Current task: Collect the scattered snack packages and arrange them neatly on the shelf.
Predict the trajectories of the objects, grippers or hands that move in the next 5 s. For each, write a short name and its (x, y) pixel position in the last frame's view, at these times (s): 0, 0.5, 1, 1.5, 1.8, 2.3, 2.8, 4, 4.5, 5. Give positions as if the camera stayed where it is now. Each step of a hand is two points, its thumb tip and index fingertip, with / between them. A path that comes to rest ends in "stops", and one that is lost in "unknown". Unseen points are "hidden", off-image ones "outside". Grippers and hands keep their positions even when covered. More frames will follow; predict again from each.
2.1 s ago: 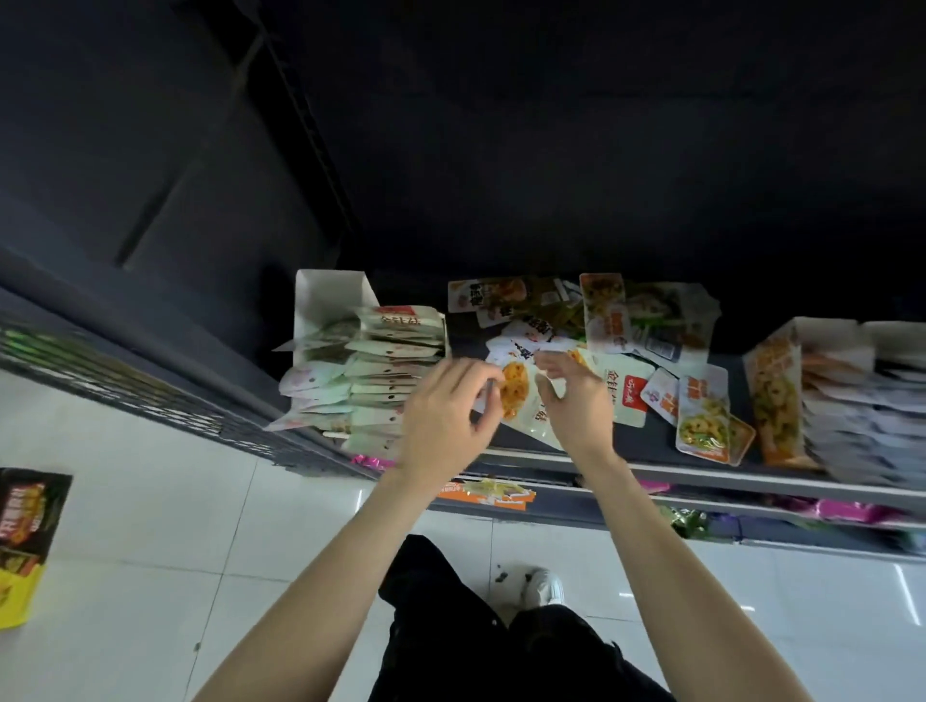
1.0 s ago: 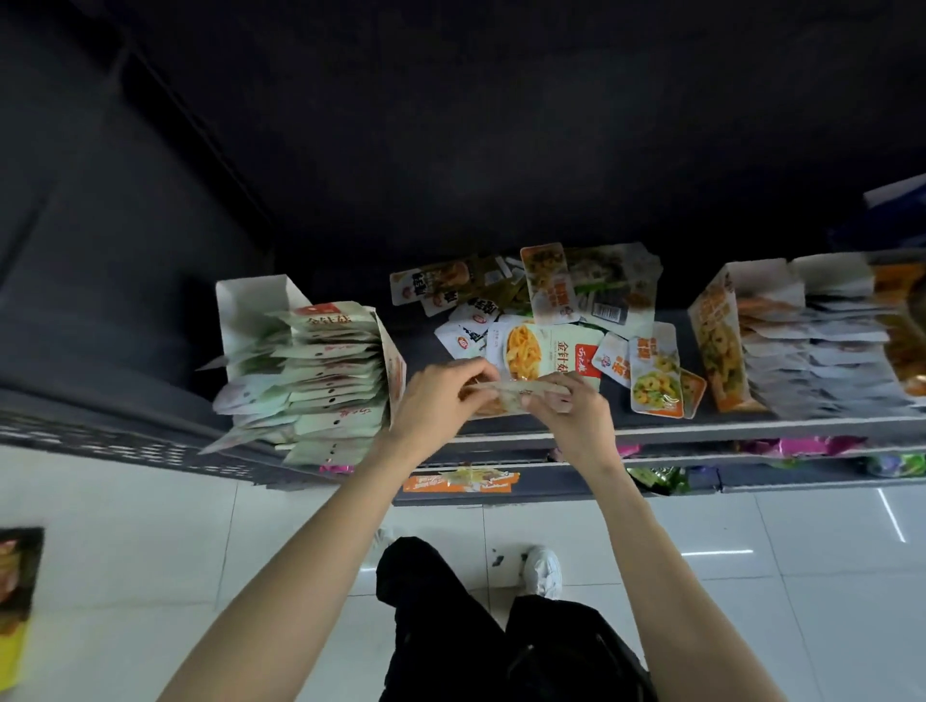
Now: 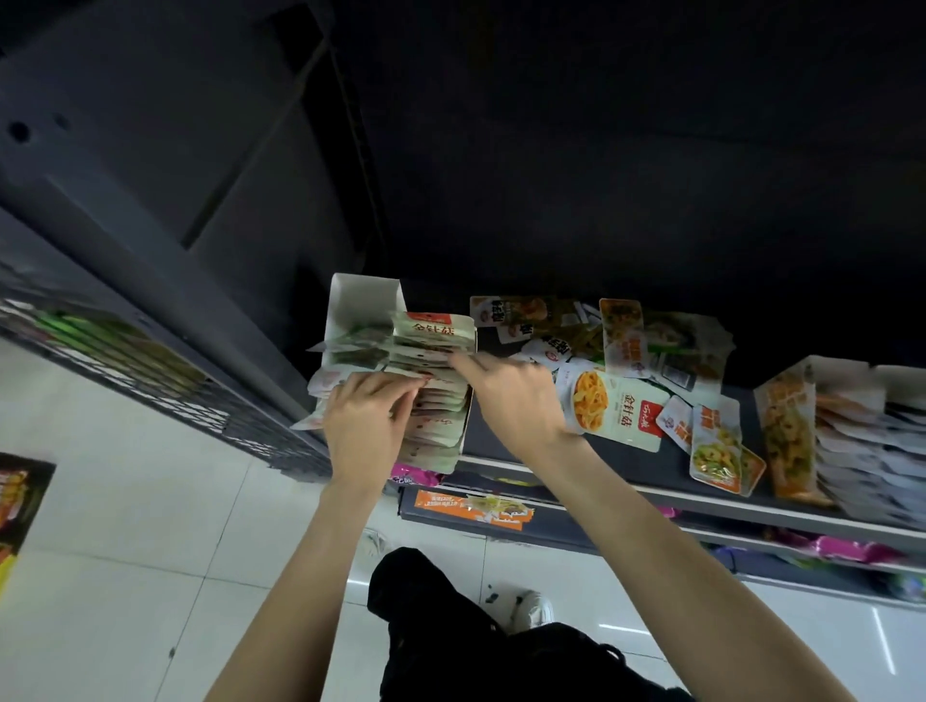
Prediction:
pale green enoki mushroom pouch: (611, 405) (611, 405) (611, 405) (612, 407) (606, 423) (617, 417) (466, 320) hidden hidden hidden
pale green enoki mushroom pouch: hidden hidden hidden hidden (605, 397) (605, 397) (605, 397) (605, 397) (580, 436) (567, 423)
left hand: (413, 393)/(419, 381) (404, 397)/(407, 387) (462, 402)/(447, 406) (582, 416)/(557, 376) (564, 410)/(551, 395) (548, 415)/(540, 401) (421, 385)/(422, 359) (548, 435)/(543, 413) (575, 448)/(539, 403) (568, 429)/(549, 405)
right hand: (505, 416)/(466, 378) (450, 394)/(422, 367) (519, 396)/(504, 376) (629, 452)/(622, 428) (626, 458)/(627, 441) (641, 432)/(642, 435) (537, 334)/(515, 314) (602, 448)/(620, 414) (612, 463)/(596, 453) (612, 445)/(619, 426)

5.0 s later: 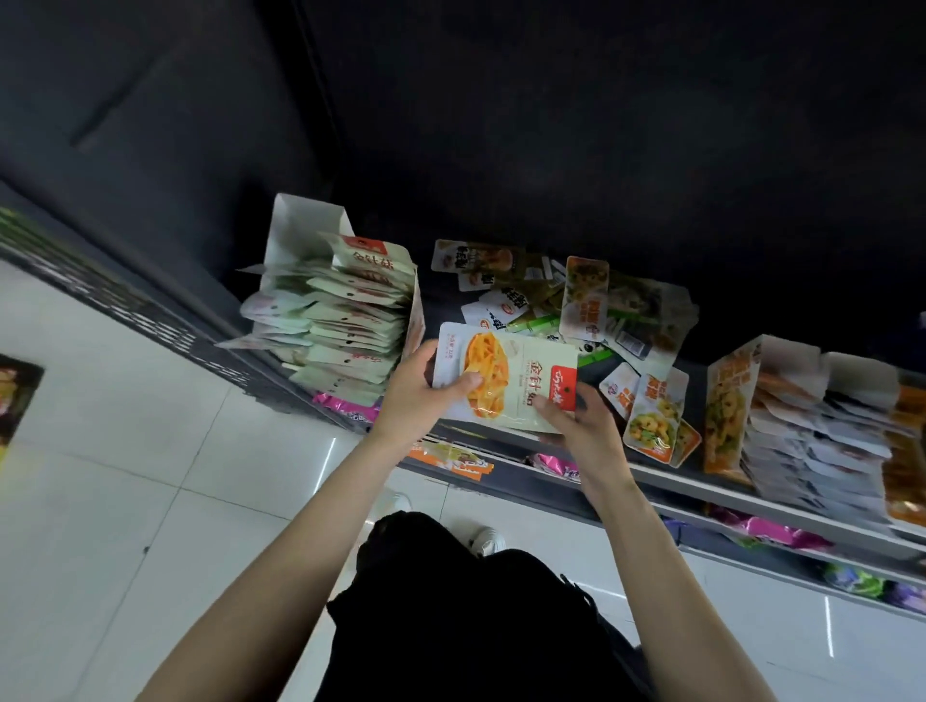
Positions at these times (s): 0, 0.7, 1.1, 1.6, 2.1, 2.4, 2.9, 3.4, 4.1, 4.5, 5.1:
pale green enoki mushroom pouch: (506, 376) (373, 366) (371, 363) (374, 361) hidden hidden hidden hidden hidden hidden hidden
green panda bamboo shoot pouch: (547, 351) (547, 351) (547, 351) (547, 351) (547, 351) (547, 351) (544, 379) (538, 384) (324, 176) (249, 256) (240, 262)
left hand: (485, 376)/(473, 351) (327, 392)/(330, 370) (322, 389)/(327, 378) (318, 387)/(330, 374) (383, 419)/(386, 409) (504, 387)/(492, 347) (480, 369)/(464, 338) (511, 379)/(506, 371) (259, 310)/(273, 279) (268, 319)/(274, 306) (389, 381)/(395, 370)
right hand: (534, 399)/(550, 383) (404, 366)/(381, 353) (391, 387)/(362, 365) (378, 371)/(351, 357) (488, 408)/(482, 383) (536, 400)/(543, 363) (552, 412)/(537, 379) (553, 392)/(527, 346) (357, 194)/(354, 156) (287, 251)/(274, 241) (474, 370)/(459, 354)

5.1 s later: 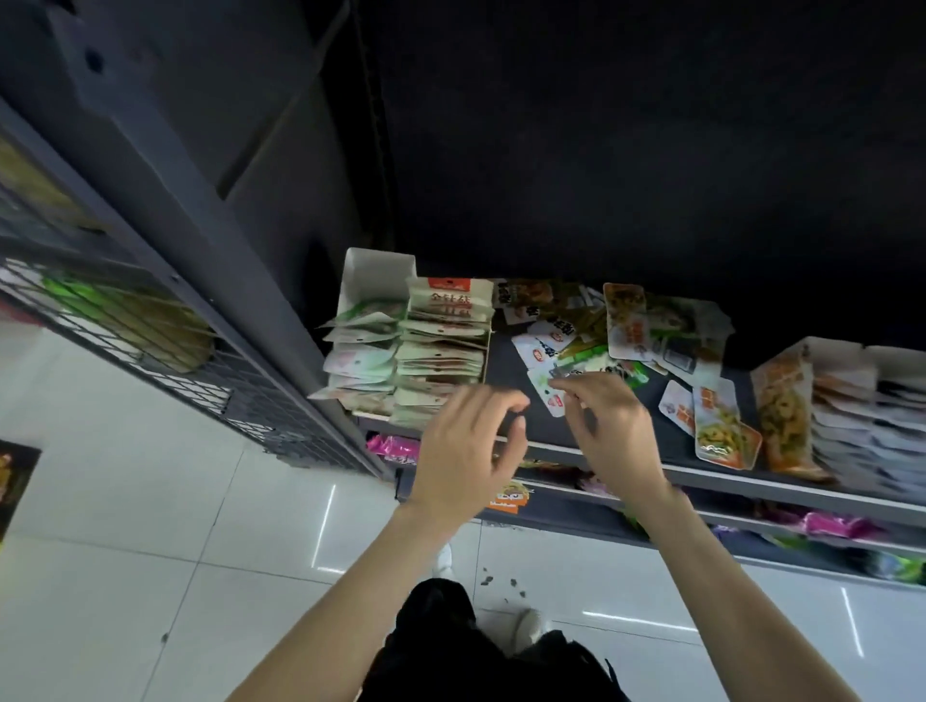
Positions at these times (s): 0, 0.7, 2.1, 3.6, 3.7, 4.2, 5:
green panda bamboo shoot pouch: (583, 369) (583, 369) (596, 441) (577, 428) stops
green panda bamboo shoot pouch: (677, 318) hidden (672, 387) (643, 385) stops
pale green enoki mushroom pouch: (687, 356) (687, 356) (679, 428) (673, 409) stops
orange and white snack packet: (627, 320) (629, 311) (624, 401) outside outside (898, 366) hidden
olive and white konjac snack packet: (525, 292) (514, 296) (546, 356) (535, 350) stops
olive and white konjac snack packet: (544, 344) hidden (538, 400) (526, 407) stops
left hand: (515, 414)/(517, 402) (576, 322)/(552, 288) (646, 424)/(624, 355) (840, 443)/(839, 411) (844, 427)/(812, 388) (853, 408)/(846, 393) (735, 408)/(731, 391)
right hand: (573, 396)/(556, 383) (607, 343)/(609, 314) (696, 391)/(703, 371) outside outside outside (886, 390)/(869, 369)

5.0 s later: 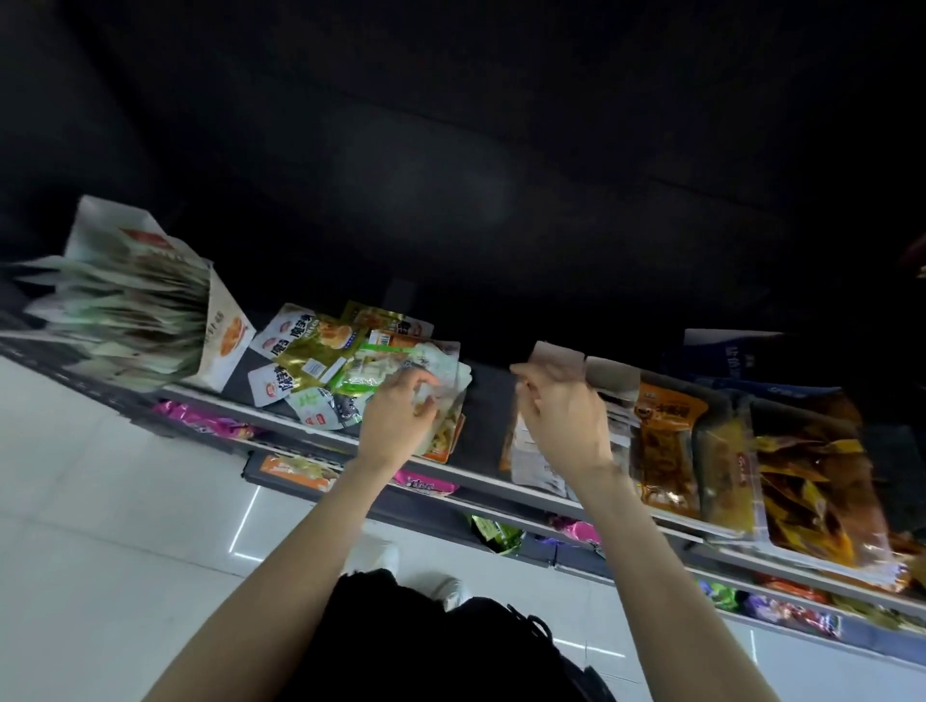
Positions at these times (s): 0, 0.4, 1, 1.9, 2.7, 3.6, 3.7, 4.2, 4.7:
green panda bamboo shoot pouch: (379, 369) (395, 376) (361, 372) outside (7, 204) (27, 249) hidden hidden hidden
pale green enoki mushroom pouch: (441, 385) (441, 385) (441, 385) (441, 385) (441, 385) (441, 385) (441, 385) (419, 386) (419, 406)
left hand: (433, 396)/(435, 379) (393, 418)/(391, 377) (358, 383)/(372, 369) outside (27, 292)/(49, 258) (257, 388)/(266, 375) (320, 405)/(330, 386) (398, 406)/(387, 386) (330, 420)/(368, 422)
right hand: (526, 385)/(517, 364) (452, 415)/(442, 378) (418, 372)/(419, 377) outside (28, 176)/(42, 161) (365, 436)/(358, 415) (394, 433)/(392, 408) (409, 409)/(425, 394) (423, 414)/(438, 400)

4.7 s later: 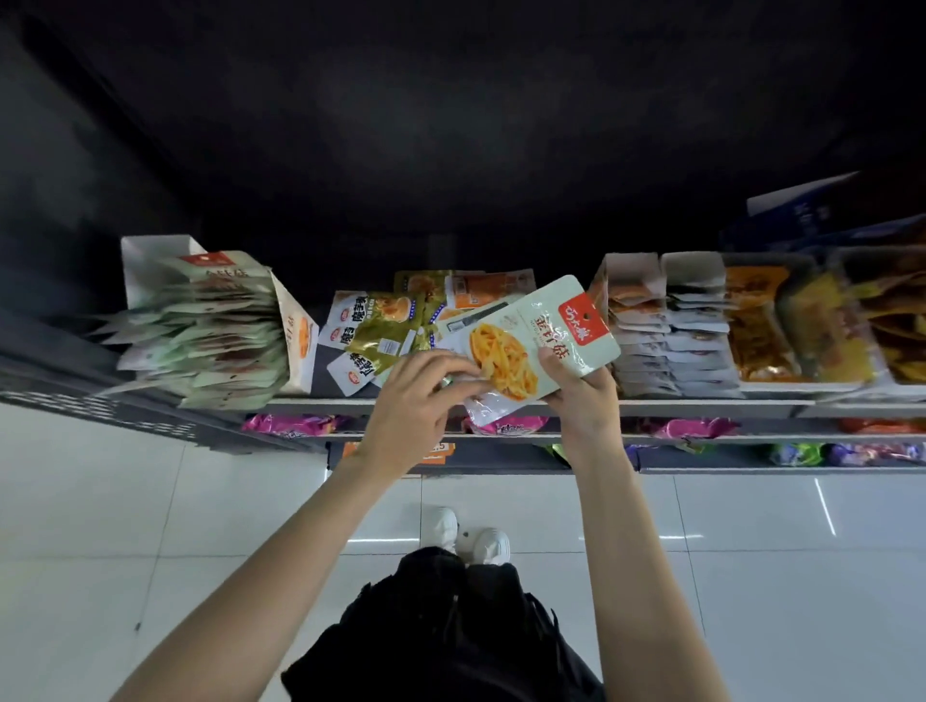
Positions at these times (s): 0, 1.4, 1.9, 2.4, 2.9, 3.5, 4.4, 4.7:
pale green enoki mushroom pouch: (528, 347) (163, 274) (144, 279) hidden hidden hidden hidden hidden
pale green enoki mushroom pouch: (475, 320) (475, 320) (475, 320) (481, 336) (464, 351) (402, 252) (231, 270) (254, 278)
left hand: (449, 383)/(487, 375) (200, 309)/(206, 298) (202, 320)/(208, 300) (433, 343)/(415, 325) (456, 355)/(464, 344) (302, 339)/(318, 315) (190, 305)/(197, 294) (186, 298)/(198, 289)
right hand: (538, 353)/(546, 336) (222, 265)/(208, 255) (300, 280)/(292, 257) (466, 383)/(477, 347) (511, 313)/(503, 335) (421, 262)/(428, 237) (230, 260)/(225, 248) (257, 257)/(237, 260)

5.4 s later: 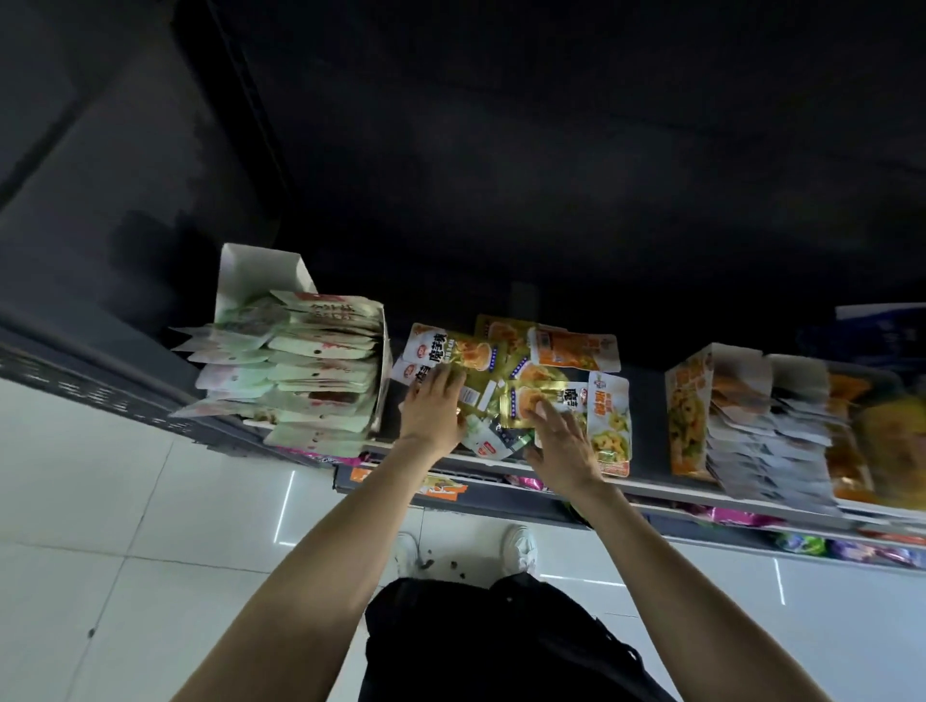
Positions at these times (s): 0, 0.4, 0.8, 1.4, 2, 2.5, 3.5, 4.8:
orange and white snack packet: (609, 423) (609, 423) (609, 423) (609, 423) (609, 423) (628, 420) (675, 415) (750, 398)
olive and white konjac snack packet: (450, 349) (463, 360) (451, 363) (812, 449) (811, 381) hidden hidden hidden
left hand: (470, 415)/(462, 361) (481, 394)/(477, 380) (435, 346)/(442, 341) (683, 417)/(676, 403) (785, 403)/(786, 392) (735, 417)/(729, 397) (628, 414)/(637, 412) (736, 409)/(730, 376)
right hand: (527, 446)/(523, 404) (533, 436)/(530, 401) (499, 407)/(515, 359) (848, 489)/(853, 491) (837, 387)/(808, 369) (865, 401)/(844, 392) (689, 434)/(746, 374) (796, 391)/(765, 375)

